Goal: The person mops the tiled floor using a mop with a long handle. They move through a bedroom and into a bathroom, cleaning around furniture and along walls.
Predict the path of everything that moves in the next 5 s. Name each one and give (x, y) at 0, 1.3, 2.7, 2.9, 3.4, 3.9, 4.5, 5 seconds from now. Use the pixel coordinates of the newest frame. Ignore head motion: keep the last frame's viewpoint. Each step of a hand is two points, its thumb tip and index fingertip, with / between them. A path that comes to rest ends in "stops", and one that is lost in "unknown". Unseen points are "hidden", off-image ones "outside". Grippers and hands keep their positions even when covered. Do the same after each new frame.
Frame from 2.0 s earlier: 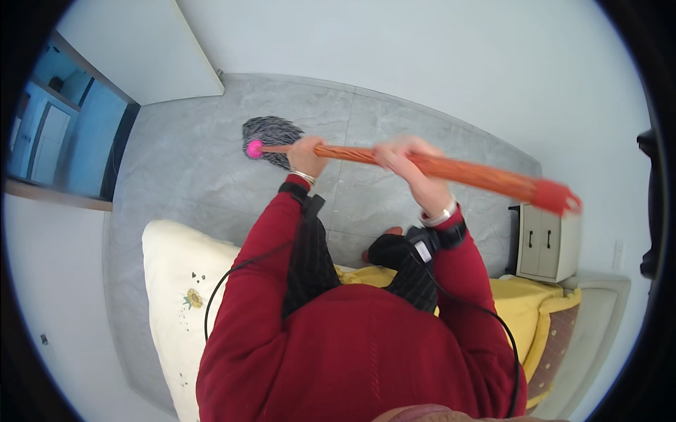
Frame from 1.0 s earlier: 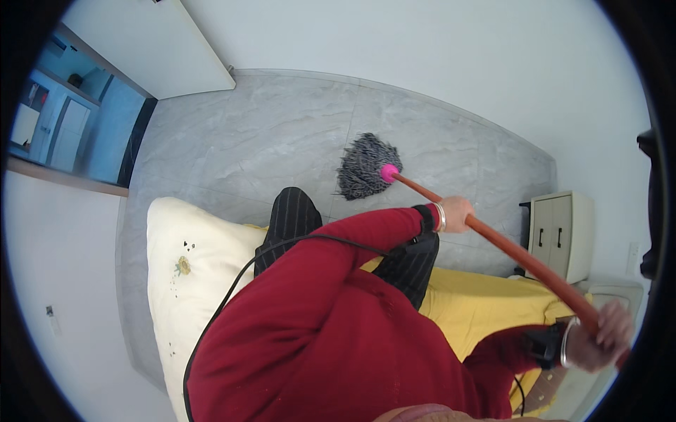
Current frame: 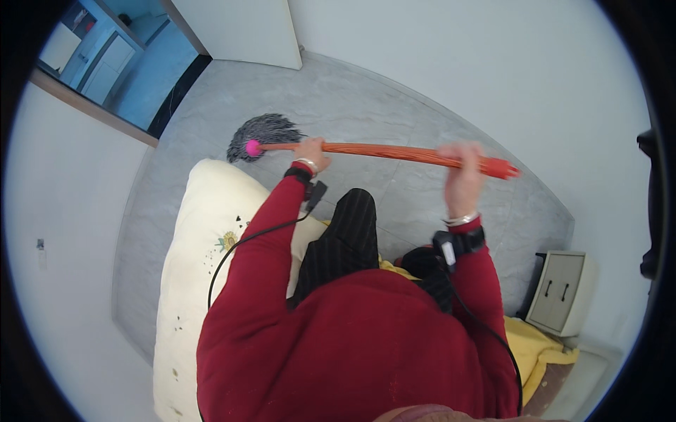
string mop with orange handle: (330, 148) (536, 260) (510, 242) (474, 210) (481, 231) (456, 181) (487, 185) (508, 259)
left hand: (327, 156)/(321, 144) (510, 258)/(504, 251) (491, 231)/(482, 229) (474, 212)/(472, 210) (483, 226)/(479, 221) (459, 187)/(457, 184) (487, 189)/(482, 183) (486, 242)/(479, 241)

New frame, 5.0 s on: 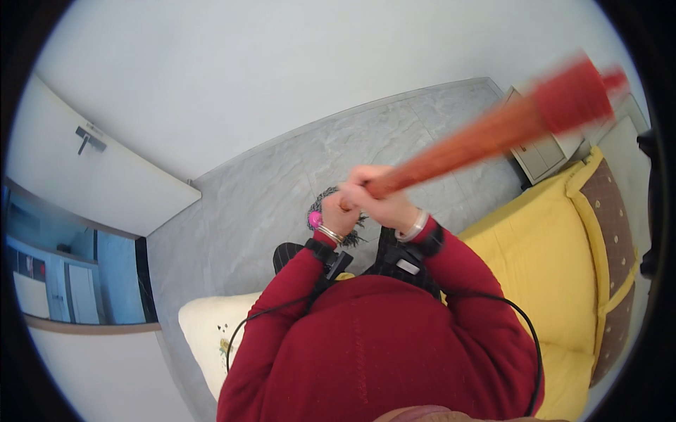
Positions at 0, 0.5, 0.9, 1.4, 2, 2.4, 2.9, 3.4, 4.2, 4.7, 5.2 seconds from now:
string mop with orange handle: (375, 189) (366, 214) (352, 200) (325, 218) (323, 221) (331, 208) (343, 182) (347, 184) (351, 185) (341, 186) (347, 212)
left hand: (362, 194)/(356, 199) (376, 214)/(370, 213) (361, 195)/(358, 196) (346, 203)/(342, 210) (352, 210)/(343, 218) (349, 205)/(343, 205) (359, 181)/(355, 182) (355, 182)/(352, 182) (361, 182)/(351, 185) (349, 187)/(342, 187) (362, 199)/(354, 206)
right hand: (341, 191)/(355, 196) (395, 202)/(417, 213) (385, 183)/(391, 195) (383, 240)/(403, 247) (346, 261)/(369, 253) (360, 232)/(381, 234) (381, 148)/(397, 166) (375, 176)/(384, 188) (374, 193)/(386, 204) (361, 181)/(369, 196) (415, 299)/(441, 293)

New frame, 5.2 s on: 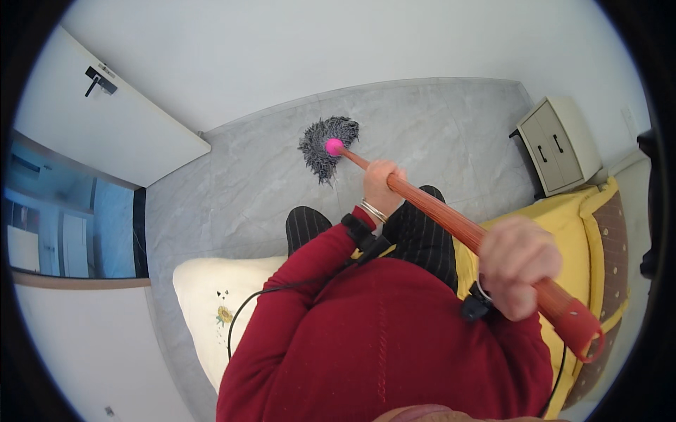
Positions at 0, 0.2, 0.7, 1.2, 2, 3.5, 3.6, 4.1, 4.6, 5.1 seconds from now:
string mop with orange handle: (398, 185) (385, 175) (382, 161) (356, 94) (354, 139) (394, 157) (413, 151) (429, 153) (434, 143) (415, 142)
left hand: (400, 174)/(390, 179) (392, 165)/(383, 170) (382, 162)/(372, 161) (366, 105)/(362, 106) (365, 139)/(357, 139) (406, 155)/(396, 154) (426, 148)/(415, 149) (430, 153)/(428, 149) (462, 179)/(460, 175) (439, 172)/(436, 166)
right hand: (496, 291)/(518, 286) (453, 249)/(472, 250) (406, 177)/(411, 186) (360, 46)/(371, 63) (353, 138)/(366, 146) (416, 172)/(421, 183) (453, 162)/(460, 176) (439, 168)/(444, 174) (498, 186)/(499, 199) (465, 236)/(474, 242)

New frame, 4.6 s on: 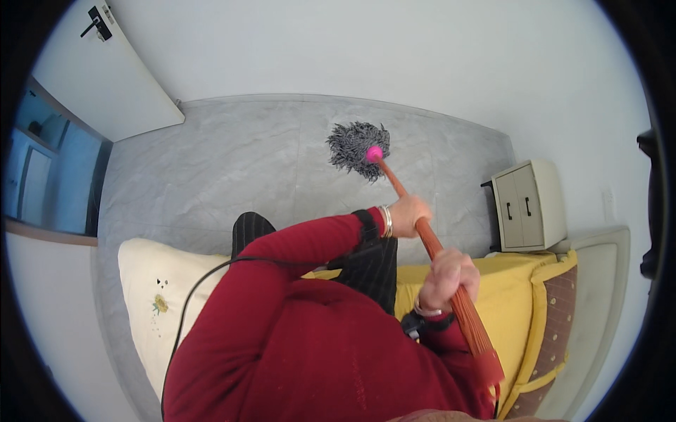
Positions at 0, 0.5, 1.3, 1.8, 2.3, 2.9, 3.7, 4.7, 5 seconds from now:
string mop with orange handle: (402, 193) (383, 187) (255, 161) (256, 159) (196, 122) (140, 112) (74, 130) (40, 141) (40, 143)
left hand: (421, 230)/(420, 226) (400, 215)/(399, 209) (306, 176)/(304, 172) (308, 174)/(307, 171) (243, 128)/(239, 128) (191, 105)/(190, 105) (102, 121)/(100, 121) (55, 138)/(53, 136) (53, 141)/(53, 139)
right hand: (453, 266)/(450, 277) (404, 307)/(412, 314) (369, 212)/(372, 223) (393, 167)/(389, 169) (292, 85)/(287, 91) (169, 68)/(165, 73) (79, 104)/(77, 108) (36, 136)/(36, 134) (36, 139)/(36, 138)

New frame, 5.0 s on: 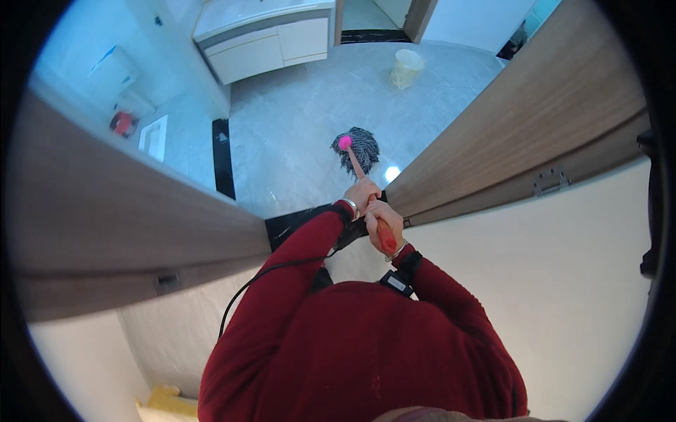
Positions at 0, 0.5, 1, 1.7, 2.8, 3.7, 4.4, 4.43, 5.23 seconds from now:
string mop with orange handle: (359, 173) (369, 89) (370, 38) (380, 3) outside outside outside outside outside
left hand: (375, 200)/(377, 197) (378, 125)/(381, 121) (380, 68)/(382, 65) (383, 25)/(385, 23) outside outside outside outside outside
right hand: (370, 216)/(373, 217) (383, 112)/(381, 106) (382, 46)/(381, 39) (386, 5)/(385, 1) outside outside outside outside outside

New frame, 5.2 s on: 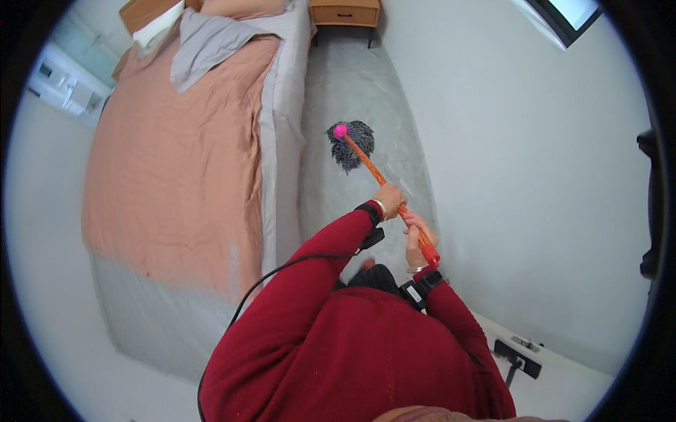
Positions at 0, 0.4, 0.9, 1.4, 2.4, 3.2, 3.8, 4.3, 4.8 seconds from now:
string mop with orange handle: (378, 176) (365, 105) (361, 89) (359, 101) (343, 65) (363, 82) (377, 82) (365, 103) (360, 106)
left hand: (398, 207)/(399, 204) (382, 142)/(383, 138) (380, 131)/(380, 127) (364, 138)/(364, 133) (356, 108)/(354, 104) (364, 108)/(369, 106) (375, 106)/(381, 100) (366, 133)/(370, 129) (363, 136)/(367, 134)
right hand: (415, 223)/(409, 219) (398, 139)/(392, 135) (400, 123)/(399, 119) (384, 162)/(377, 162) (383, 142)/(394, 137) (370, 124)/(367, 134) (377, 116)/(373, 123) (370, 150)/(370, 156) (372, 160)/(376, 162)

